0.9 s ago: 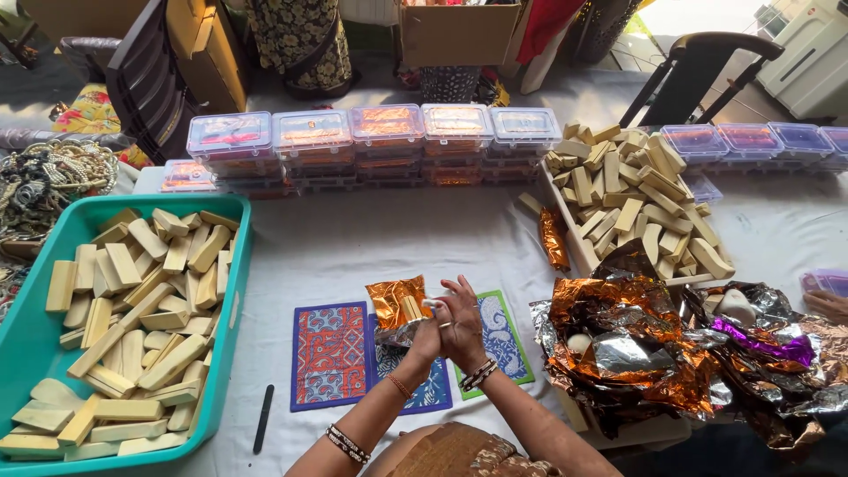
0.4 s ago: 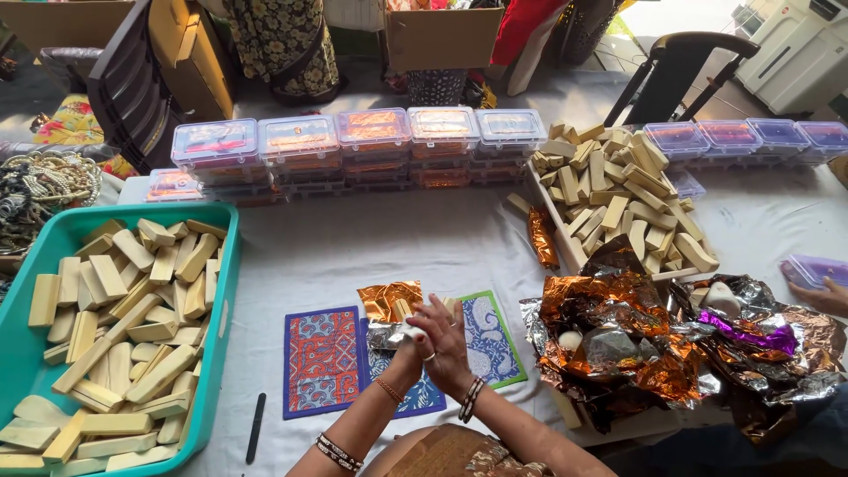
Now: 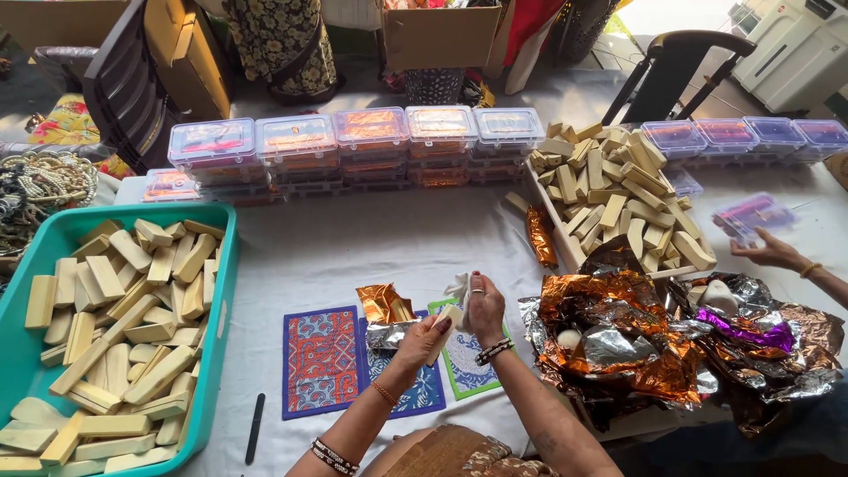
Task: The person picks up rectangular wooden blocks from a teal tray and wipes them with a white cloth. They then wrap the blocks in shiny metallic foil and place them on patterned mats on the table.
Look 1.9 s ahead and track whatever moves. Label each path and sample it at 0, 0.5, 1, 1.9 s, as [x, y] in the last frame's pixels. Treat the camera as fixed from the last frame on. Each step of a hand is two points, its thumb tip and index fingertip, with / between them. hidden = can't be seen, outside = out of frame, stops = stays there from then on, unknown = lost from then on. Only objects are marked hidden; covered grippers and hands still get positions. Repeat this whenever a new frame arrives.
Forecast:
white cloth: [460, 291] [436, 309] [423, 315] [461, 297]
left hand: [444, 317]/[453, 323] [444, 325]/[449, 345] [444, 321]/[451, 322] [450, 327]/[456, 327]
right hand: [470, 279]/[463, 287] [450, 295]/[446, 297] [443, 316]/[438, 308] [475, 291]/[463, 301]

